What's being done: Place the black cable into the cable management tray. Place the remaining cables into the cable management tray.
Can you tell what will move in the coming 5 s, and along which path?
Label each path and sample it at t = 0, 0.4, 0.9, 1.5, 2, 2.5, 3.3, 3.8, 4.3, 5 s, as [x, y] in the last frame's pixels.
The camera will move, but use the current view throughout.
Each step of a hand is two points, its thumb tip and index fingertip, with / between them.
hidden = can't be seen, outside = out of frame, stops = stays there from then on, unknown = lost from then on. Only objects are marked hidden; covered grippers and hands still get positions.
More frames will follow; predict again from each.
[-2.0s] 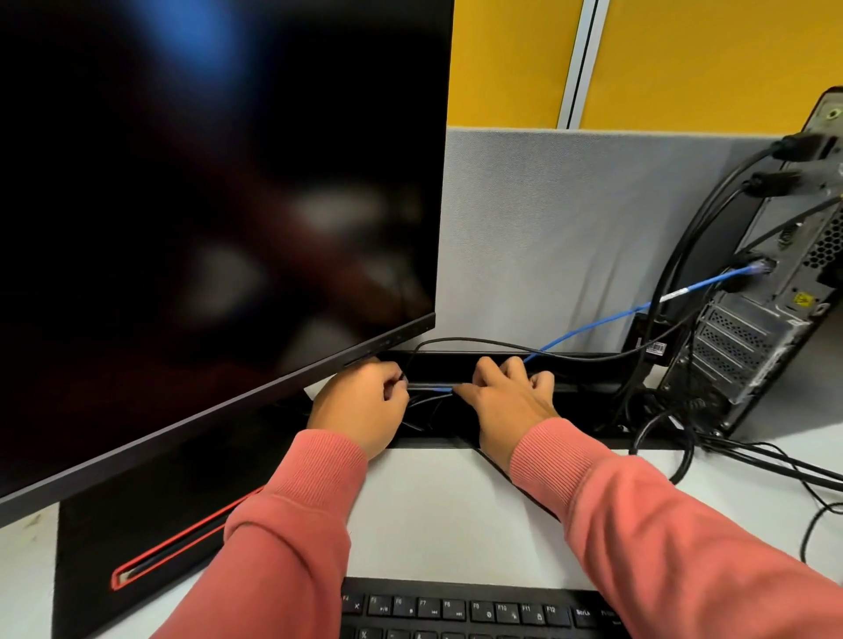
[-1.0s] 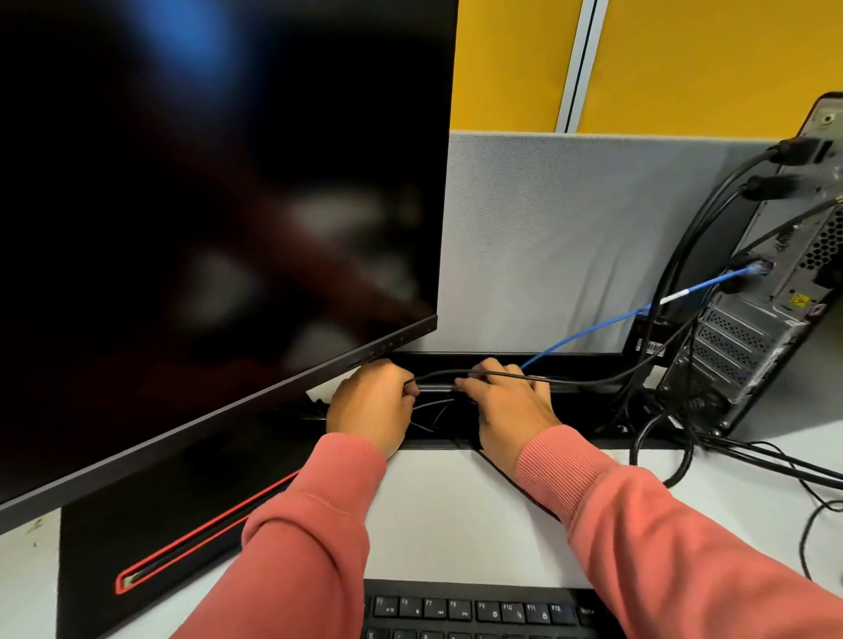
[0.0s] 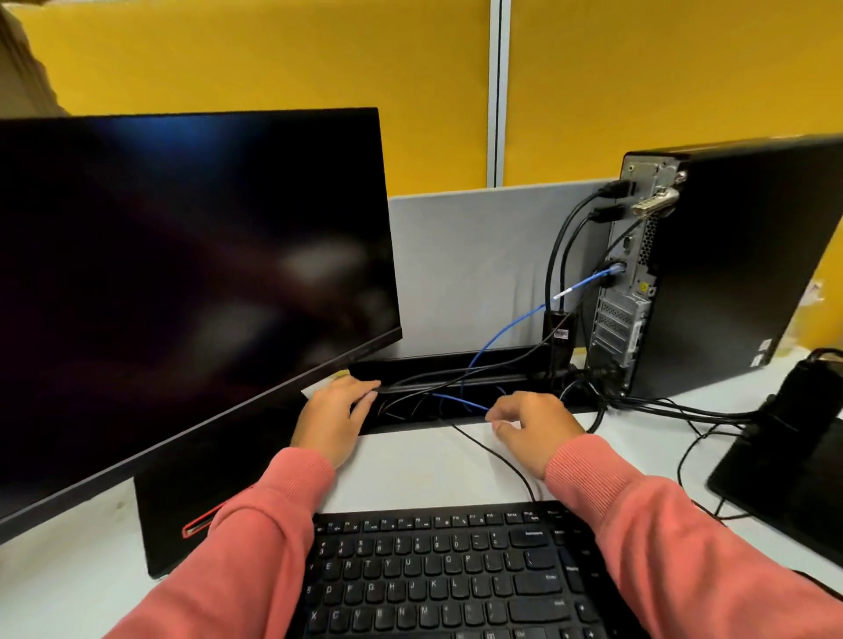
thin black mouse cable: [682, 464] [682, 464] [682, 464] [682, 464] [682, 464] [682, 464] [682, 464] [653, 482] [489, 310] [439, 284]
thick black looped cable: [595, 424] [595, 424] [595, 424] [595, 424] [595, 424] [595, 424] [595, 424] [595, 424] [595, 424] [574, 437]
left hand: [371, 393]/[378, 383] [380, 401]/[383, 397] [385, 407]/[375, 414] [396, 402]/[400, 406] [398, 407]/[405, 376] [406, 454]/[417, 414] [512, 488]/[527, 481] [645, 497]/[651, 476] [473, 315]/[491, 313] [386, 303]/[406, 290]
right hand: [500, 422]/[490, 429] [443, 415]/[435, 407] [417, 370]/[408, 384] [421, 394]/[427, 397] [487, 400]/[490, 388] [523, 487]/[515, 475] [609, 525]/[588, 501] [731, 591]/[706, 534] [756, 612]/[717, 540] [573, 411]/[564, 408]

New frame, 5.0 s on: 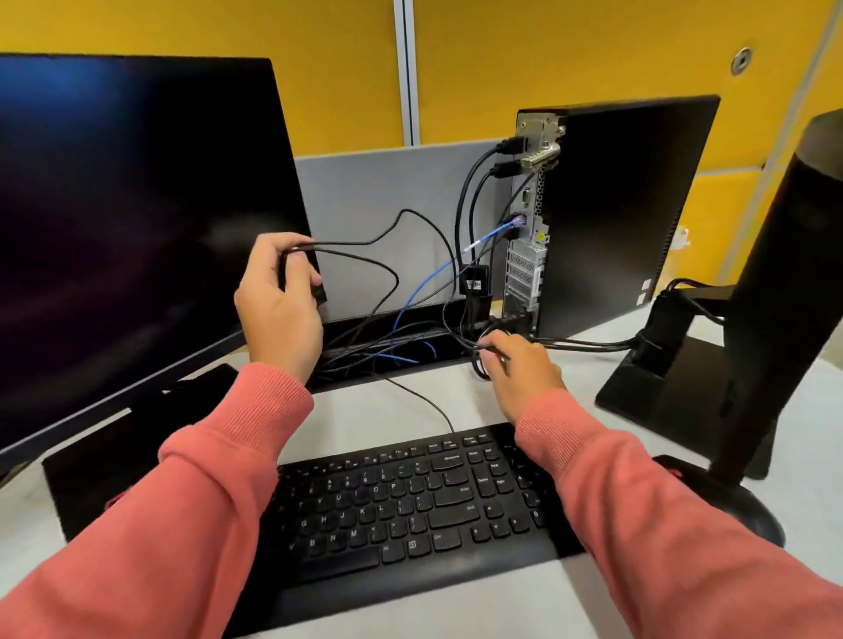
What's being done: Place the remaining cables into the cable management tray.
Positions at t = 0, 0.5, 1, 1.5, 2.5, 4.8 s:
thin black mouse cable: [356, 242] [447, 368] [431, 408] [421, 414] [429, 386] hidden
thick black looped cable: [479, 369] [484, 318] [470, 328] [470, 328] [451, 307] [474, 312]
left hand: [295, 257]/[313, 244] [429, 359]/[460, 345] [387, 351]/[391, 348] [389, 347]/[393, 317] [410, 336]/[419, 324] [401, 360]/[397, 381]
right hand: [484, 351]/[477, 349] [461, 361]/[455, 367] [499, 342]/[496, 338] [436, 344]/[435, 355] [441, 347]/[439, 317] [441, 359]/[436, 358]

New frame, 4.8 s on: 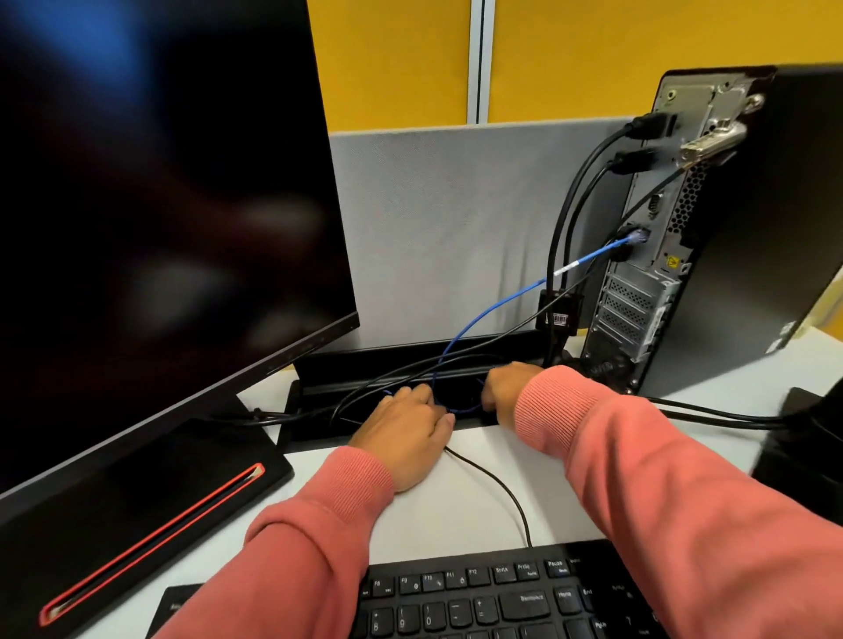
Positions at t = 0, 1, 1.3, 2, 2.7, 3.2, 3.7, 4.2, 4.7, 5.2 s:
black monitor cable: [441, 356] [441, 356] [441, 356] [441, 356] [441, 356] [441, 356] [441, 356] [441, 356] [416, 364] [421, 344]
thick black looped cable: [560, 362] [563, 368] [559, 368] [560, 371] [590, 445] stops
left hand: [448, 409]/[440, 432] [454, 412]/[460, 401] [452, 412]/[450, 431] [452, 410]/[451, 432] [451, 409]/[457, 405] [445, 407]/[448, 392] [304, 443]/[311, 418] [348, 435]/[339, 397] [329, 419]/[331, 405] [334, 391]/[323, 396]
right hand: [500, 410]/[492, 404] [522, 400]/[510, 406] [499, 401]/[494, 403] [478, 402]/[486, 398] [506, 417]/[492, 414] [507, 438]/[473, 411] [441, 414]/[406, 384] [392, 447]/[387, 419] [395, 409]/[370, 360] [390, 387]/[367, 343]

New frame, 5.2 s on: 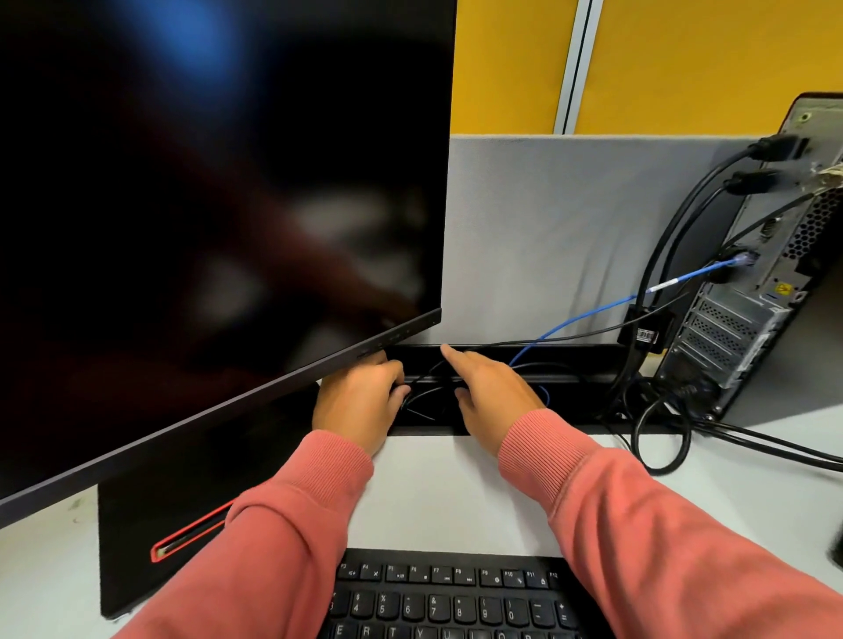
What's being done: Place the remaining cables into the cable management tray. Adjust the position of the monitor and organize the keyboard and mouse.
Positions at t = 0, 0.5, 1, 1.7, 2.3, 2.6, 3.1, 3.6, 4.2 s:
black monitor cable: [501, 344] [521, 335] [534, 350] [533, 361] [528, 368] [517, 380] stops
black keyboard: [421, 603] [421, 603] [421, 603] [421, 603] [421, 603] [421, 603] [477, 604] [506, 631] outside
left hand: [408, 381]/[397, 384] [418, 365]/[413, 374] [408, 380]/[427, 374] [438, 396]/[437, 394] [442, 401]/[440, 379] [455, 428]/[458, 387] outside/[550, 560] outside/[583, 607] outside
right hand: [463, 382]/[443, 338] [472, 382]/[461, 324] [488, 395]/[463, 342] [489, 401]/[470, 379] [489, 418]/[483, 413] [537, 442]/[518, 425] [758, 630]/[716, 574] outside outside

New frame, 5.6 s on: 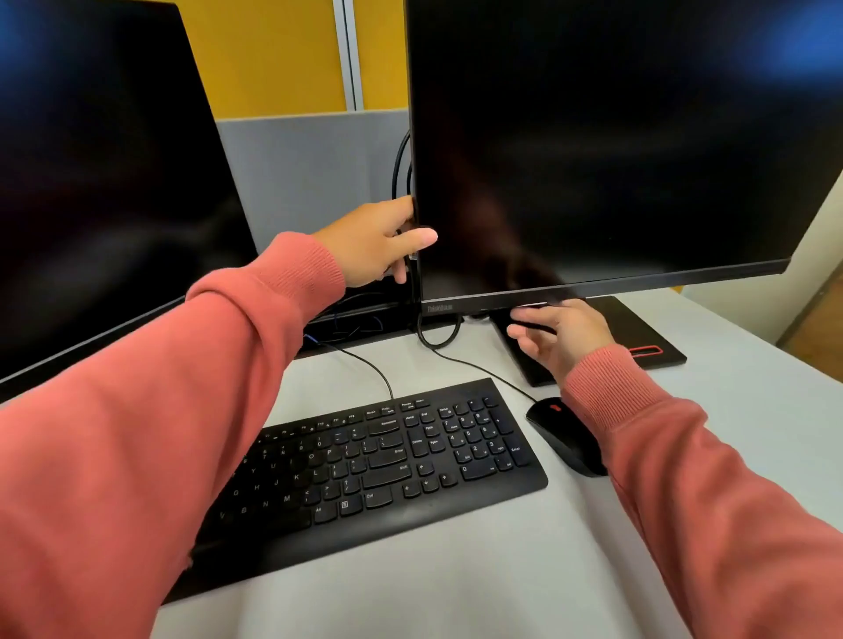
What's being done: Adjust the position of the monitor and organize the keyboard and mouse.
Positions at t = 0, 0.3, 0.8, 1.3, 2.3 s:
black keyboard: [336, 474] [336, 474] [343, 468] [332, 476] [312, 496]
black mouse with red wheel: [569, 433] [556, 428] [550, 423] stops
black monitor with stand: [613, 145] [607, 175] stops
left hand: [432, 230]/[439, 222] [409, 396]/[395, 307] [365, 548]/[379, 415] [349, 552]/[362, 431] [354, 511]/[350, 450]
right hand: [523, 323]/[539, 304] [522, 403]/[519, 384] [537, 433]/[532, 402] [533, 437]/[534, 407] [434, 470]/[424, 436]

